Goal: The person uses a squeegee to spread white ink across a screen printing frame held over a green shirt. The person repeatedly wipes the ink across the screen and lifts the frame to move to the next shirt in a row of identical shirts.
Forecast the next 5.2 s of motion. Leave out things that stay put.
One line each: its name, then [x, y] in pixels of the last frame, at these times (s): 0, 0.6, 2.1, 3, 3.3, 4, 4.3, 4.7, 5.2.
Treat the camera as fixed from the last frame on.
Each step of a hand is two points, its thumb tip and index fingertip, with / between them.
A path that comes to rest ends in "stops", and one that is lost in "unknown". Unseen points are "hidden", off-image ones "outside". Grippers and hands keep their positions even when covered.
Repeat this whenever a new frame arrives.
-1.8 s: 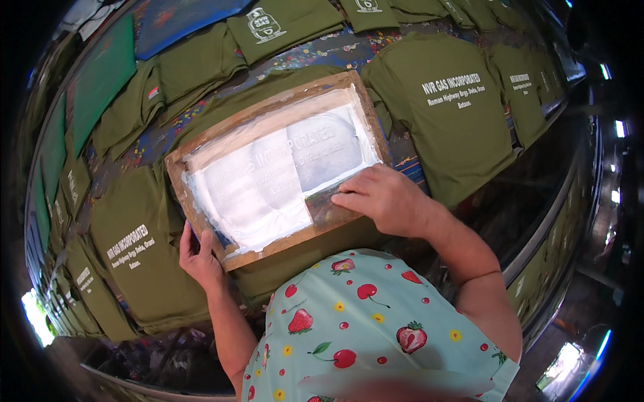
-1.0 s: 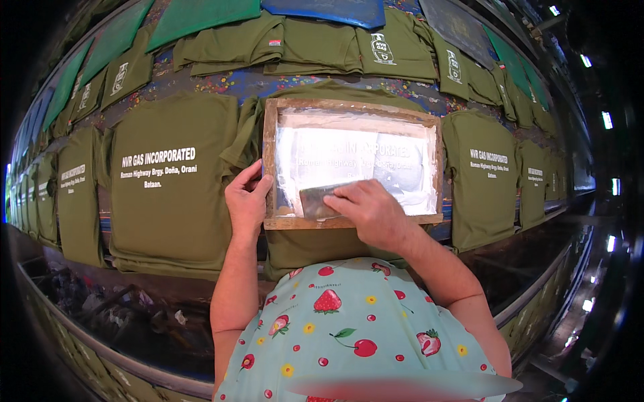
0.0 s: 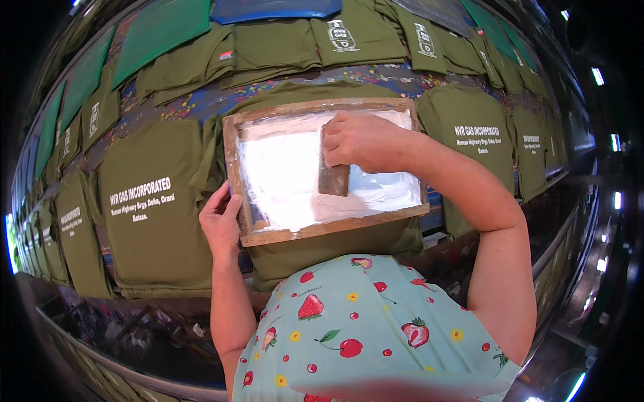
wooden screen printing frame: [324, 169] [320, 168] [326, 168] [317, 167] [321, 165] [325, 163] [327, 164] [365, 177] [468, 274]
paint-stained flat squeegee: [335, 164] [377, 203] [270, 137] [384, 183] [379, 208] [503, 255] stops
left hand: [238, 196]/[230, 180] [228, 197]/[222, 183] [244, 194]/[234, 179] [226, 197]/[220, 184] [232, 196]/[222, 181] [234, 200]/[221, 185] [233, 209]/[217, 194] [259, 212]/[247, 189] [403, 281]/[399, 250]
right hand: [345, 158]/[342, 162] [396, 210]/[385, 201] [299, 136]/[278, 135] [406, 189]/[395, 186] [390, 223]/[384, 211] [423, 179]/[424, 162] [434, 185]/[437, 164] [473, 192]/[462, 175] [533, 278]/[526, 262]

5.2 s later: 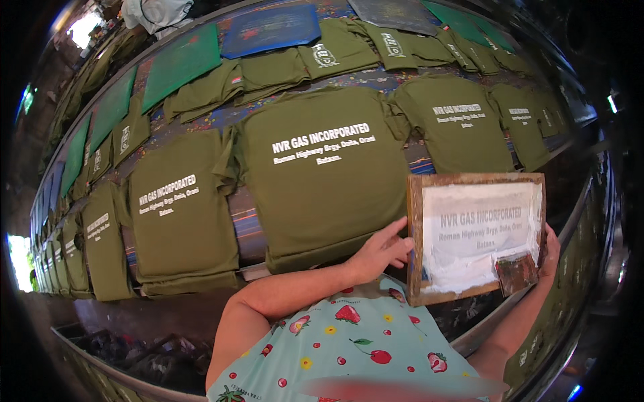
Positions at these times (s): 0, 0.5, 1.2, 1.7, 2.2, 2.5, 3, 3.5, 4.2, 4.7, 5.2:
wooden screen printing frame: [479, 236] [505, 228] [509, 212] [516, 191] [531, 191] [531, 195] [539, 181] [497, 138] [459, 124] [457, 125] [454, 129]
left hand: [407, 241]/[402, 220] [458, 243]/[459, 233] [441, 180]/[438, 172] [453, 144]/[432, 117] [483, 125]/[467, 103] [499, 131]/[491, 111] [523, 201]/[519, 189] [471, 157]/[452, 140] [423, 153]/[406, 138] stops
right hand: [551, 231]/[540, 220] [556, 219]/[546, 208] [563, 197]/[554, 186] [564, 174]/[554, 166] [570, 181]/[562, 173] [570, 186]/[563, 179] [571, 182]/[562, 176] [540, 142]/[531, 136] [507, 125]/[494, 119] [504, 127]/[494, 119] [500, 130]/[494, 122]

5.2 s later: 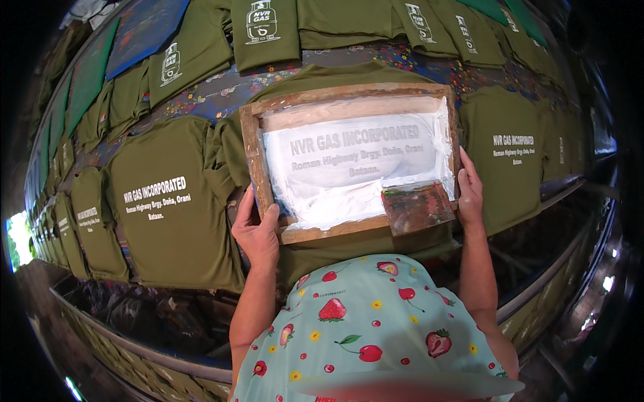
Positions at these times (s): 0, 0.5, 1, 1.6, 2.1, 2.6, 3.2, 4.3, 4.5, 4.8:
left hand: [274, 207]/[254, 184] [271, 207]/[249, 185] [261, 208]/[239, 185] [259, 208]/[237, 185] [259, 209]/[237, 185] [266, 206]/[242, 185] [275, 203]/[251, 181] [263, 199]/[240, 175] [260, 198]/[237, 175] [257, 199]/[235, 176]

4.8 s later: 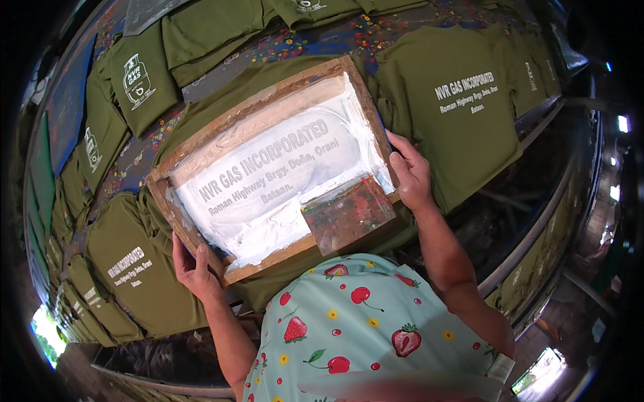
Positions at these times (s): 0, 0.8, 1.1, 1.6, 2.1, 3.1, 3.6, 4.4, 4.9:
paint-stained flat squeegee: [348, 214] [348, 214] [348, 214] [348, 214] [348, 214] [284, 230] [214, 175] [282, 203] [294, 211]
left hand: [201, 245]/[177, 230] [214, 235]/[187, 219] [215, 234]/[188, 218] [209, 238]/[185, 221] [202, 241]/[178, 226] [211, 229]/[186, 212] [215, 226]/[189, 210] [212, 232]/[186, 216] [208, 237]/[183, 223]
right hand: [393, 153]/[385, 133] [405, 140]/[398, 121] [406, 139]/[399, 120] [398, 144]/[392, 124] [392, 149]/[384, 130] [314, 225]/[290, 222] [237, 167]/[218, 165] [311, 192]/[287, 195] [315, 214]/[292, 211]

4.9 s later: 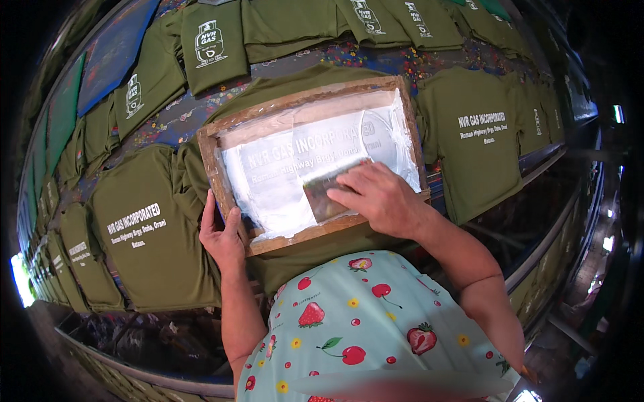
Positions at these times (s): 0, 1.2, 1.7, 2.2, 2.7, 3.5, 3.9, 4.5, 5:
paint-stained flat squeegee: [338, 191] [360, 189] [286, 183] [270, 149] [270, 183] [362, 186] [264, 147] [294, 217] [260, 174]
left hand: [235, 210]/[212, 190] [234, 207]/[213, 187] [230, 201]/[220, 186] [232, 200]/[223, 186] [232, 206]/[222, 192] [220, 206]/[212, 192] [229, 202]/[220, 188] [232, 204]/[222, 189] [229, 207]/[220, 193]
right hand: [357, 197]/[338, 190] [385, 185]/[362, 181] [309, 190]/[283, 182] [301, 150]/[275, 147] [292, 172]/[281, 176] [385, 193]/[370, 184] [288, 144]/[267, 145] [314, 215]/[296, 212] [281, 157]/[269, 164]

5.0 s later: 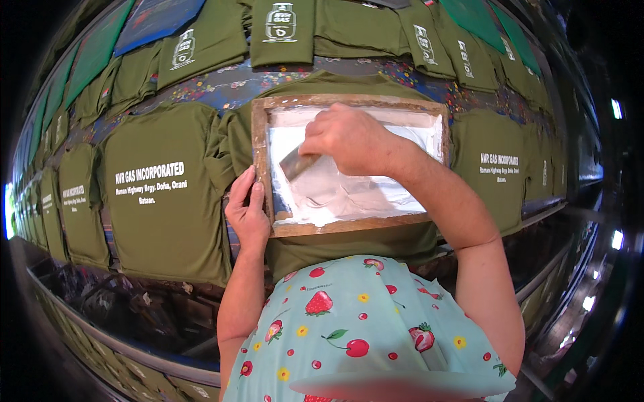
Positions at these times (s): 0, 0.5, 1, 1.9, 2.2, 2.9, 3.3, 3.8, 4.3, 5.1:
wooden screen printing frame: [351, 165] [344, 164] [343, 160] [352, 162] [352, 161] [348, 165] [343, 159] [346, 158] [355, 159] [430, 216]
paint-stained flat squeegee: [305, 159] [407, 164] [394, 202] [326, 213] [315, 133] [374, 167] [406, 183] [394, 212] [401, 214] [401, 214]
left hand: [258, 185]/[252, 169] [246, 187]/[239, 171] [244, 183]/[239, 168] [261, 184]/[254, 168] [260, 183]/[255, 168] [251, 185]/[244, 169] [252, 185]/[239, 168] [258, 189]/[238, 164] [258, 193]/[246, 171] [352, 231]/[337, 193]
right hand: [330, 148]/[318, 151] [421, 170]/[413, 170] [417, 207]/[408, 199] [339, 217]/[327, 210] [340, 137]/[324, 132] [388, 166]/[389, 168] [428, 189]/[422, 186] [421, 214]/[425, 195] [448, 180]/[452, 161] [496, 251]/[492, 234]

